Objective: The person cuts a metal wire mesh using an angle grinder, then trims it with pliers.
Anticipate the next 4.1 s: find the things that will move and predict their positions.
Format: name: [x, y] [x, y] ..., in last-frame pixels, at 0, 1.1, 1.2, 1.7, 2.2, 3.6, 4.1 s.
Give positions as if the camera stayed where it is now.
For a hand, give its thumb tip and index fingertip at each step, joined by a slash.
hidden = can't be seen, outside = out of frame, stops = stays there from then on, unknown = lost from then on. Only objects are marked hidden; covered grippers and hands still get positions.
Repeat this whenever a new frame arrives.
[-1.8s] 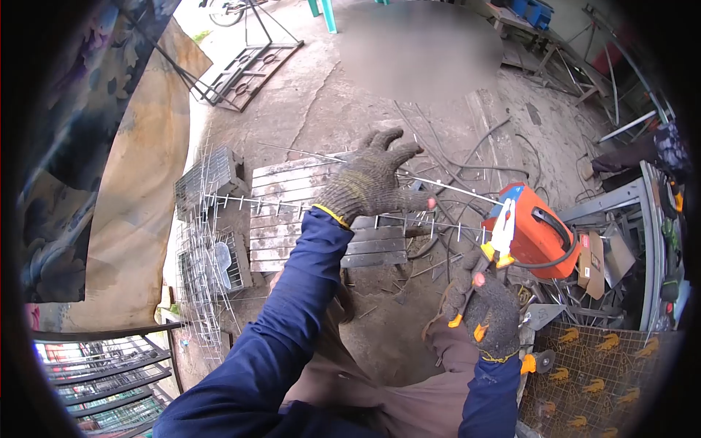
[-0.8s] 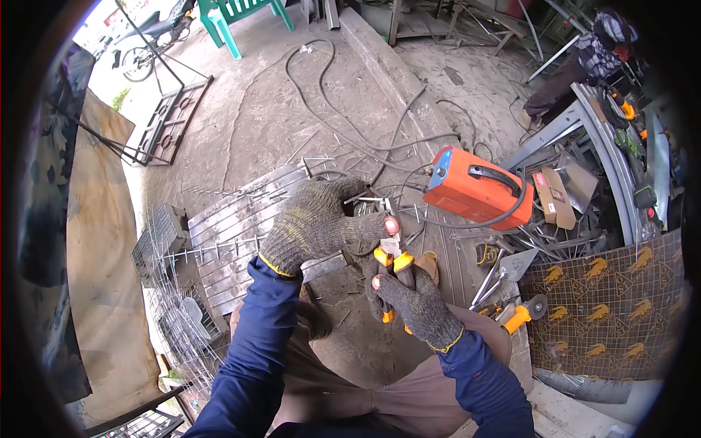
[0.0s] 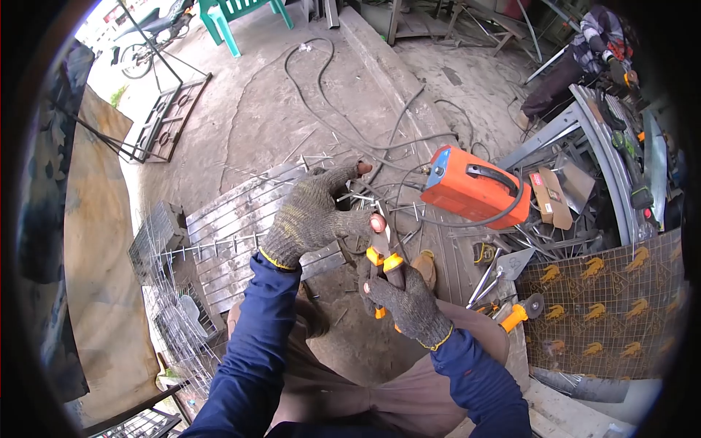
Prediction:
thin wire strip with short cross stubs: [298, 184] [248, 295] [259, 310] [234, 317] [256, 325] [276, 340] [273, 329]
left hand: [384, 229]/[360, 169] [318, 352]/[301, 285] [323, 367]/[299, 315] [308, 387]/[297, 343] [324, 397]/[306, 355] [357, 397]/[333, 324] [348, 400]/[339, 315]
right hand: [366, 284]/[363, 273] [350, 375]/[336, 349] [349, 391]/[337, 367] [343, 408]/[335, 396] [340, 406]/[333, 393] [344, 405]/[342, 385] [383, 397]/[370, 378]

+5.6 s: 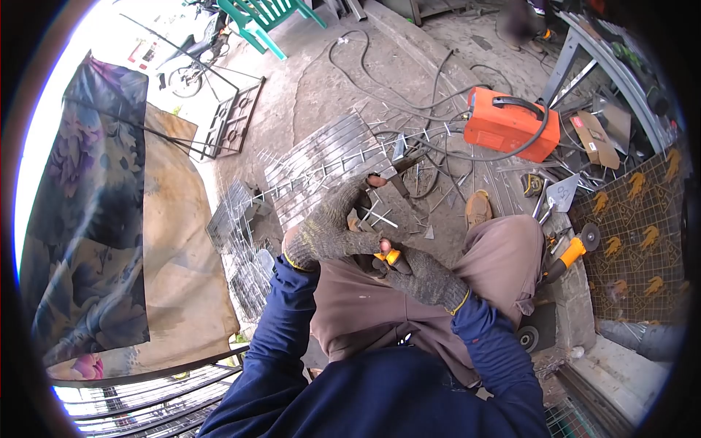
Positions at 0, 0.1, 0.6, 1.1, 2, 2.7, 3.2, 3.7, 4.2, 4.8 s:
thin wire strip with short cross stubs: [331, 188] [331, 188] [330, 188] [334, 192] [329, 184] [339, 178] [339, 179] [315, 158] [324, 156] [325, 187]
left hand: [387, 250]/[378, 182] [387, 251]/[378, 183] [386, 251]/[379, 186] [382, 251]/[384, 185] [391, 253]/[382, 204] [399, 246]/[389, 198] [401, 242]/[381, 212] [360, 146]/[353, 149] [358, 135]/[347, 151] [388, 170]/[367, 184]
right hand: [385, 269]/[376, 250] [384, 267]/[376, 252] [383, 268]/[378, 247] [385, 271]/[381, 255] [392, 270]/[393, 257] [394, 259]/[396, 248] [408, 291]/[391, 270] [407, 254]/[398, 238] [400, 251]/[401, 247] [386, 272]/[382, 256]

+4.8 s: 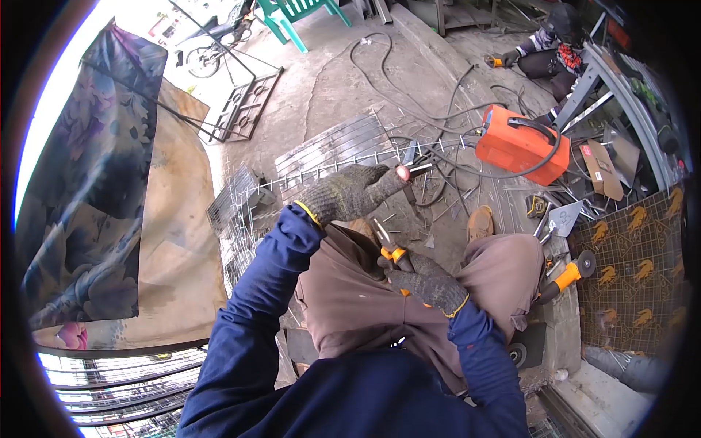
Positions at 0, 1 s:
thin wire strip with short cross stubs: [342, 183] [363, 207]
left hand: [407, 174]/[382, 185] [414, 192]/[402, 193]

